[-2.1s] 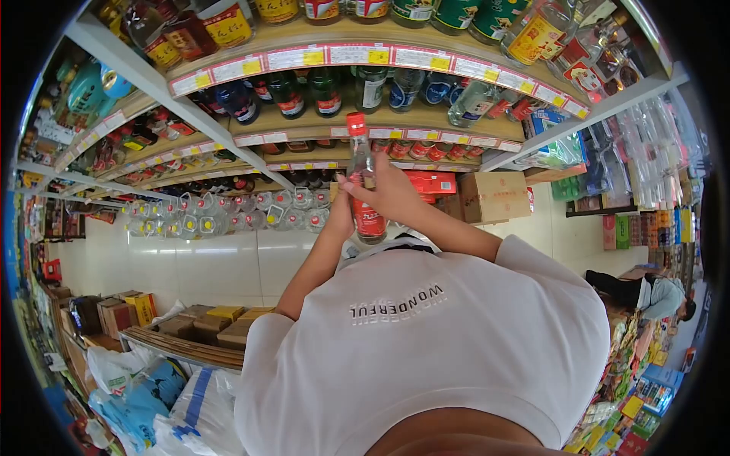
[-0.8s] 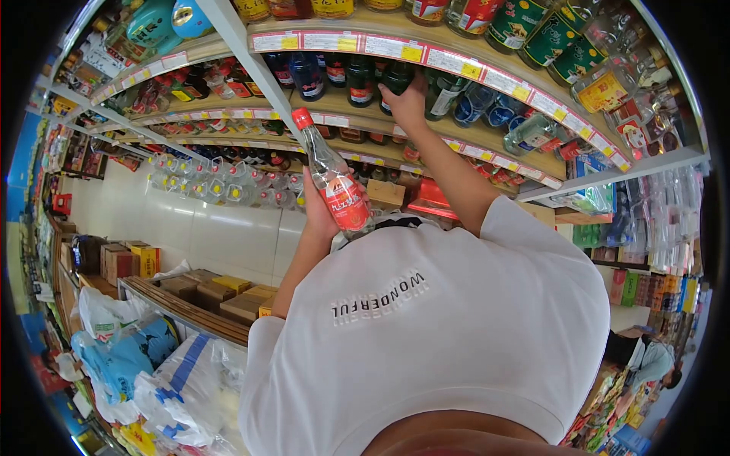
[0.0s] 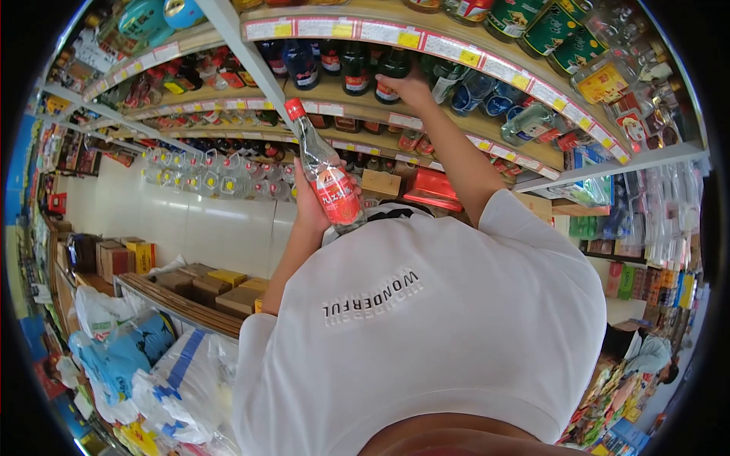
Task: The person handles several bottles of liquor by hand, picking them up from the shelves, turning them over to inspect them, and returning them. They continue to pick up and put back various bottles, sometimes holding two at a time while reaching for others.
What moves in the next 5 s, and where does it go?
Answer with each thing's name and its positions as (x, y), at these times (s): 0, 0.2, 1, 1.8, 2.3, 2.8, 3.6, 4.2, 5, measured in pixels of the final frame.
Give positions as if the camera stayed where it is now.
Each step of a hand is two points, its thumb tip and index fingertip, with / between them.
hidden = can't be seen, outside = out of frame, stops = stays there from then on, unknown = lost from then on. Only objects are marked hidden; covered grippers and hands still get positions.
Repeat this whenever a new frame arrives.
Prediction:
clear bottle with red cap and red label: (328, 173) (323, 176) (343, 173) (397, 98) (401, 70) (400, 70) (402, 76) stops
green bottle with gold cap and red label: (391, 73) (391, 74) (404, 114) (479, 187) (508, 210) (515, 218) (516, 240) (541, 241) (540, 232)
clear bottle with blue cap and blue label: (471, 92) (471, 92) (471, 92) (471, 92) (471, 92) (471, 92) (471, 92) (472, 89) (468, 136)
left hand: (293, 161)/(342, 160) (289, 166)/(338, 164) (309, 160)/(361, 161) (412, 86)/(398, 75) (420, 67)/(400, 44) (424, 73)/(396, 51) (488, 131)/(475, 101) (502, 98)/(480, 71) (503, 146)/(492, 120)
right hand: (377, 77)/(400, 54) (376, 79)/(399, 57) (392, 112)/(395, 100) (471, 194)/(483, 175) (501, 211)/(509, 200) (509, 217)/(518, 208) (509, 239)/(518, 234) (543, 246)/(547, 232) (547, 237)/(544, 223)

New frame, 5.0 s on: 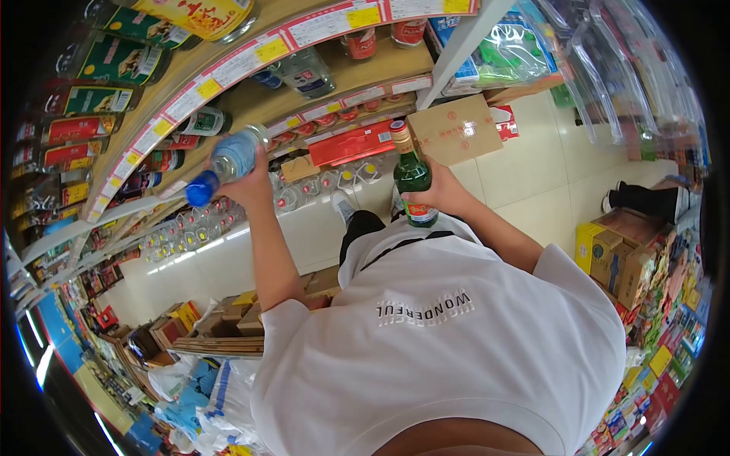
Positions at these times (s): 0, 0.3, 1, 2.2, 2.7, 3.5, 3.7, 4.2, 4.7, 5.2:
green bottle with gold cap and red label: (413, 180) (371, 170) (246, 114) (233, 98) (233, 105) stops
clear bottle with blue cap and blue label: (232, 160) (258, 202) (216, 259) (193, 244) (235, 224) (299, 210) (319, 209) (341, 190) (373, 123) (372, 61)
clear bottle with red cap and red label: (359, 43) (359, 43) (359, 43) (359, 43) (359, 43) (361, 45) (362, 49) (389, 60) (443, 118) (479, 142)
left hand: (258, 145)/(208, 154) (267, 202)/(224, 195) (210, 277)/(195, 249) (183, 262)/(183, 231) (219, 248)/(234, 219) (316, 231)/(282, 189) (340, 225)/(299, 193) (368, 201)/(328, 174) (395, 127)/(365, 104) (390, 45)/(348, 23)
right hand: (405, 197)/(412, 167) (363, 191)/(365, 164) (213, 132)/(225, 107) (205, 127)/(225, 81) (331, 112)/(351, 96) (339, 48)/(353, 26) (343, 47)/(355, 27) (382, 82)/(393, 49) (445, 150)/(456, 121) (474, 178)/(486, 153)

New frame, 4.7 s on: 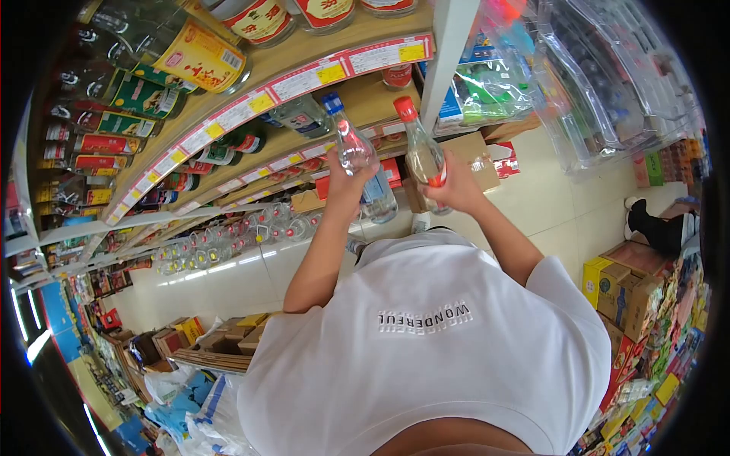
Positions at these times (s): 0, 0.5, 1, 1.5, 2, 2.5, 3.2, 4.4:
clear bottle with blue cap and blue label: (362, 163) (361, 106) (358, 83) (361, 82) (359, 90) stops
clear bottle with red cap and red label: (424, 157) (460, 180) (469, 184) (469, 180) (443, 195) (352, 212) (291, 240) (291, 222)
left hand: (375, 167)/(351, 146) (372, 91)/(336, 72) (381, 75)/(335, 57) (386, 81)/(336, 66) (339, 155)/(324, 152) (205, 162)/(186, 170) (186, 169)/(170, 171) (205, 159)/(182, 154)
right hand: (423, 188)/(437, 160) (451, 214)/(467, 190) (458, 214)/(472, 186) (457, 215)/(469, 189) (433, 228)/(441, 197) (349, 247)/(358, 212) (281, 267)/(296, 241) (277, 252)/(298, 225)

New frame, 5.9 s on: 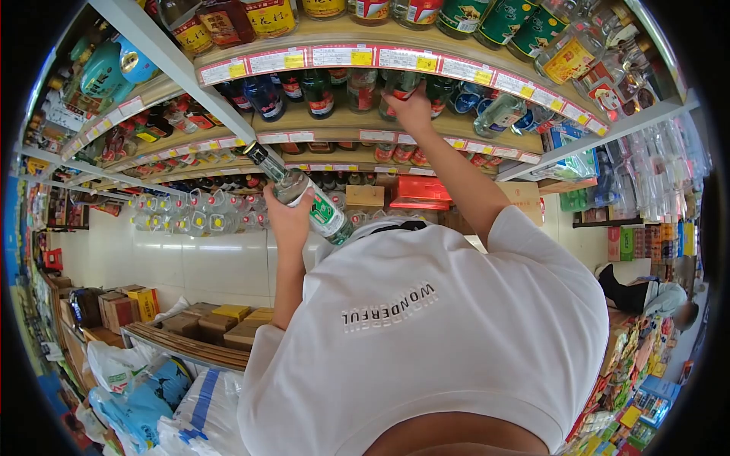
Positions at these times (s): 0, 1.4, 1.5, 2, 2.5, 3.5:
clear bottle with red cap and red label: (362, 89) (362, 89) (362, 89) (362, 89) (365, 86) (324, 133)
bottle with black cap and green-white label: (306, 199) (351, 181) (360, 179) (405, 183) (405, 190) (392, 167)
left hand: (310, 190)/(279, 180) (364, 166)/(341, 152) (375, 163)/(351, 150) (408, 167)/(397, 140) (385, 78)/(359, 56) (344, 138)/(315, 115)
right hand: (383, 94)/(413, 80) (385, 166)/(386, 153) (377, 192)/(381, 166) (397, 202)/(413, 176) (400, 211)/(416, 186) (387, 187)/(401, 158)

